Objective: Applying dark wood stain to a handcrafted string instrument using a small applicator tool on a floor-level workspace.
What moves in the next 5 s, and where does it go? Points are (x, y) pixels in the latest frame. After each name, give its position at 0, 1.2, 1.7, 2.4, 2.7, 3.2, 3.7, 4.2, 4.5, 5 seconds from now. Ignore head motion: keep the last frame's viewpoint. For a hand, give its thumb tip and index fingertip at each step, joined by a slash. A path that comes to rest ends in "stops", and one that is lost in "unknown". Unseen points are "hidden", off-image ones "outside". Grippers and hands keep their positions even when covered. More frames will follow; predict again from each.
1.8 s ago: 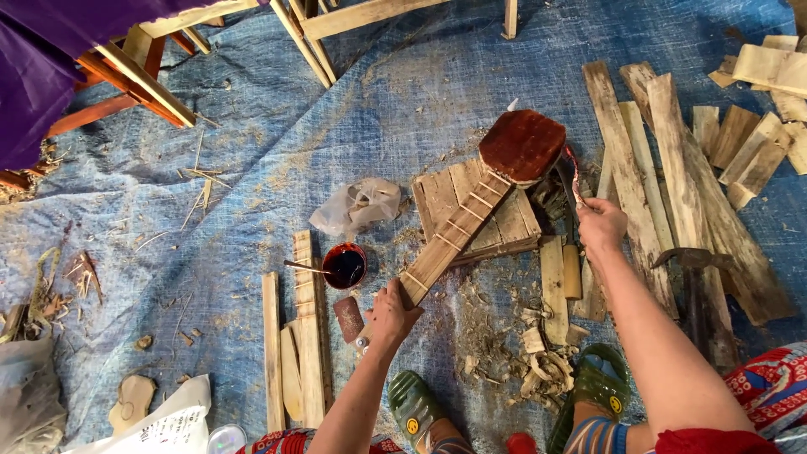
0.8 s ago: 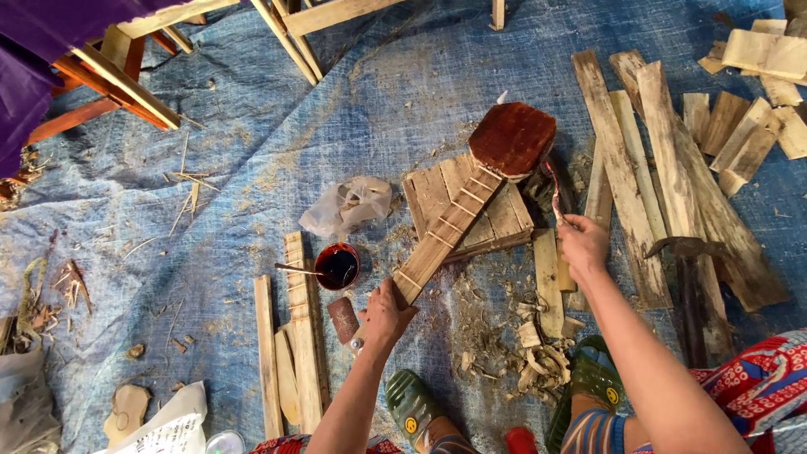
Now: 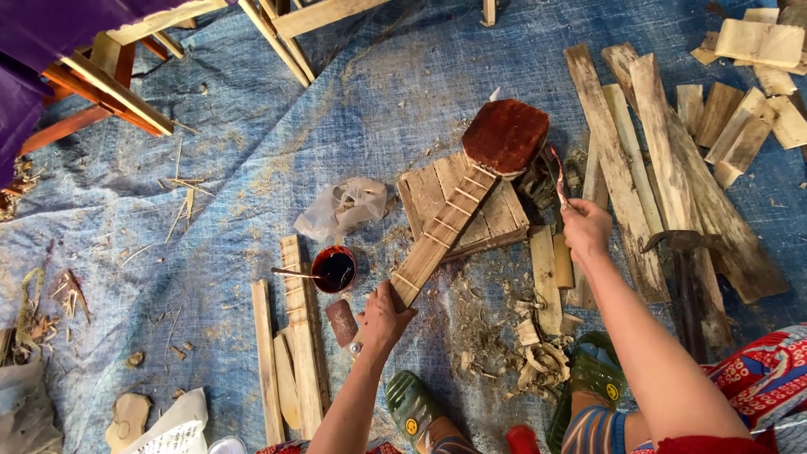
stain-covered toothbrush: (560, 183) (564, 174) (563, 183) (563, 172) (562, 185) (557, 195) (555, 198) (552, 197) (549, 202) (543, 207)
right hand: (566, 207)/(570, 203) (566, 198)/(570, 193) (570, 206)/(573, 203) (570, 194)/(574, 191) (570, 208)/(574, 205) (565, 219)/(569, 217) (560, 224)/(565, 218) (560, 221)/(564, 216) (554, 225)/(558, 220) (545, 235)/(549, 228)

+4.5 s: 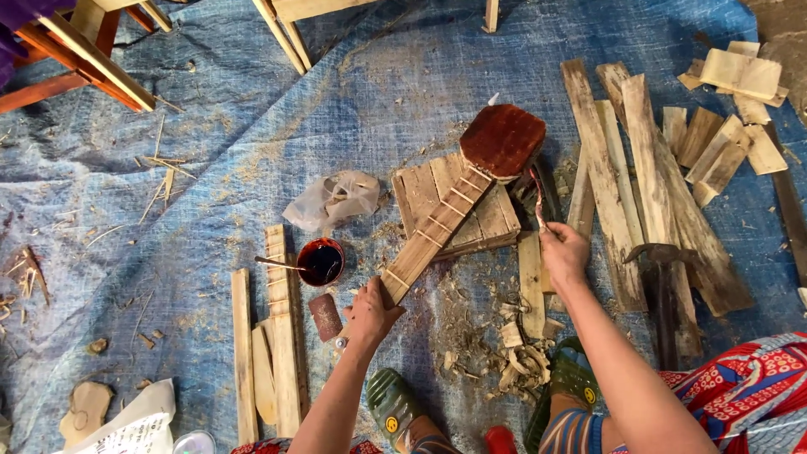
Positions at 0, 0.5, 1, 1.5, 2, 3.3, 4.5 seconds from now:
wooden string instrument with stained octagonal body: (454, 208) (455, 209) (452, 214) (439, 227) stops
stain-covered toothbrush: (538, 207) (533, 212) (539, 218) (543, 230) (392, 269) (334, 266) (432, 236)
left hand: (403, 313)/(378, 279) (404, 314)/(380, 280) (403, 313)/(381, 281) (373, 305)/(350, 275) (263, 360)/(239, 325) (235, 352)/(225, 316) (301, 342)/(299, 286)
right hand: (542, 229)/(545, 225) (532, 239)/(536, 232) (546, 247)/(551, 242) (545, 264)/(547, 253) (417, 283)/(412, 268) (349, 269)/(351, 263) (452, 247)/(446, 245)

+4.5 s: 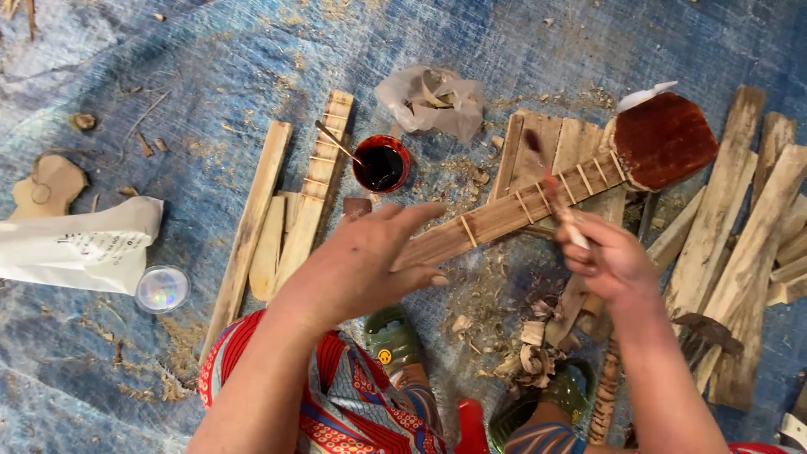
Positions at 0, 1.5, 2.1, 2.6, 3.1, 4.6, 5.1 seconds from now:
stain-covered toothbrush: (557, 197) (486, 200) (615, 217) (611, 219) (604, 221) (653, 238) (624, 251)
left hand: (431, 279)/(440, 205) (519, 400)/(503, 382) (566, 409)/(547, 392) (565, 407)/(544, 393) (562, 405)/(544, 389) (497, 279)/(485, 274) (476, 227)/(473, 213)
right hand: (575, 220)/(568, 214) (503, 212)/(487, 206) (624, 252)/(626, 237) (622, 245)/(625, 231) (614, 250)/(617, 235) (684, 265)/(672, 247) (648, 278)/(638, 254)

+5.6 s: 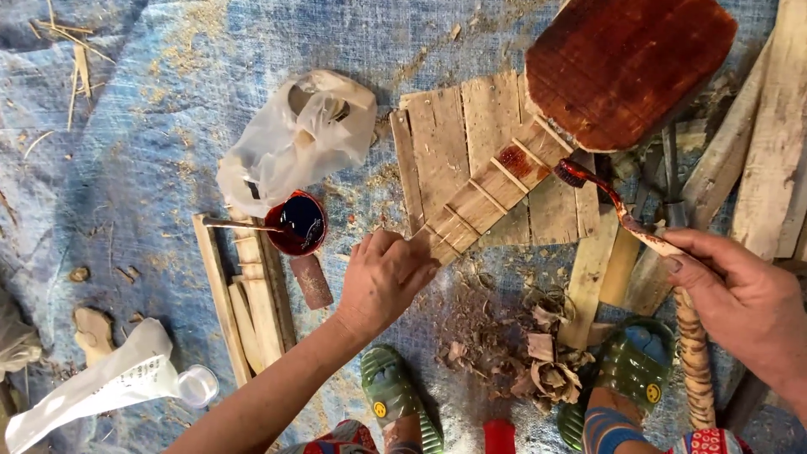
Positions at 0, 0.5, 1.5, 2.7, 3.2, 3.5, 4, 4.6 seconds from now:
stain-covered toothbrush: (633, 226) (609, 229) (600, 233) (591, 224) (586, 225) (593, 236) (584, 222) (579, 219)
left hand: (431, 269)/(420, 250) (427, 266)/(418, 256) (425, 270)/(412, 267) (428, 274)/(419, 269) (427, 276)/(418, 268) (429, 275)/(416, 274) (428, 278)/(412, 276) (420, 280)/(409, 277)
right hand: (676, 274)/(671, 238) (657, 272)/(657, 241) (643, 269)/(637, 244) (626, 260)/(627, 236) (621, 260)/(617, 242) (624, 277)/(624, 250) (625, 263)/(622, 236) (615, 254)/(608, 226)

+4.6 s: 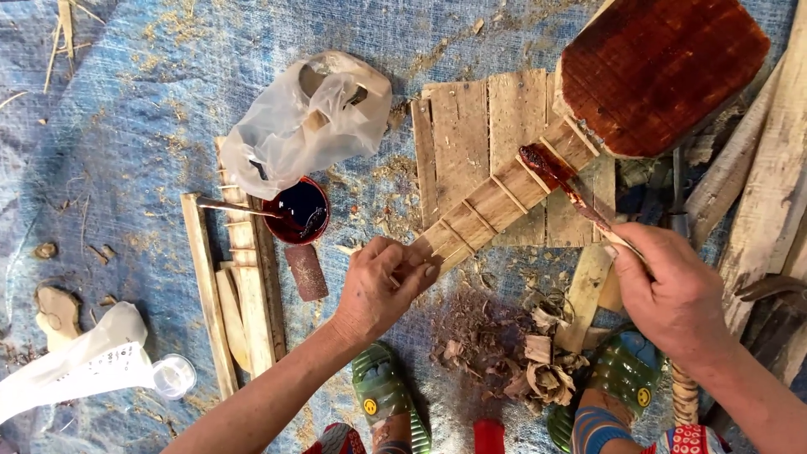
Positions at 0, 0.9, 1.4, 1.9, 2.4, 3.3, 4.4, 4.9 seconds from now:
stain-covered toothbrush: (590, 214) (656, 226) (628, 212) (646, 221) (643, 221) (662, 225) (643, 192) (617, 188)
right hand: (624, 251)/(619, 223) (693, 271)/(696, 246) (661, 244)/(664, 221) (681, 258)/(683, 234) (678, 257)/(681, 234) (695, 263)/(694, 239) (682, 232)/(679, 204) (655, 220)/(648, 197)

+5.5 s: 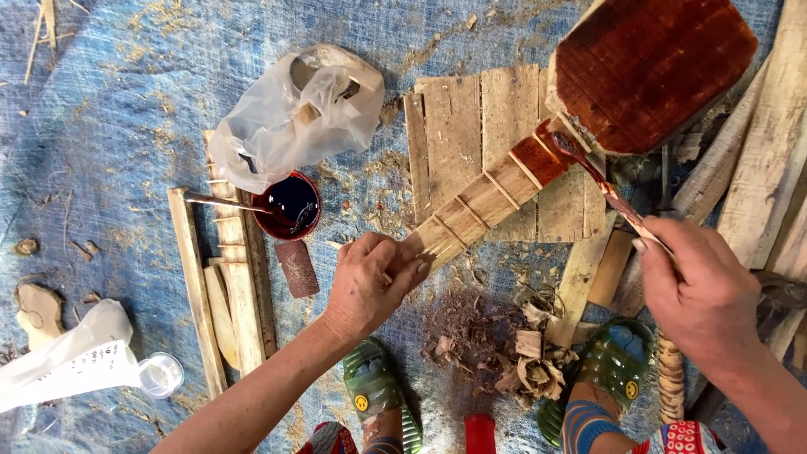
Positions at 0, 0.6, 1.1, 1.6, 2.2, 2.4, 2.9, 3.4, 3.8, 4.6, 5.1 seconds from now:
stain-covered toothbrush: (618, 203) (601, 183) (602, 199) (612, 207) (640, 236) (628, 231) (610, 208) (623, 198) (618, 191) (618, 185) (618, 194)
right hand: (657, 246)/(652, 216) (632, 224)/(628, 200) (637, 247)/(625, 217) (638, 250)/(631, 223) (666, 282)/(677, 258) (652, 278)/(663, 252) (638, 248)/(639, 227) (653, 235)/(652, 214) (649, 231)/(644, 207) (653, 227)/(644, 204) (647, 242)/(643, 215)

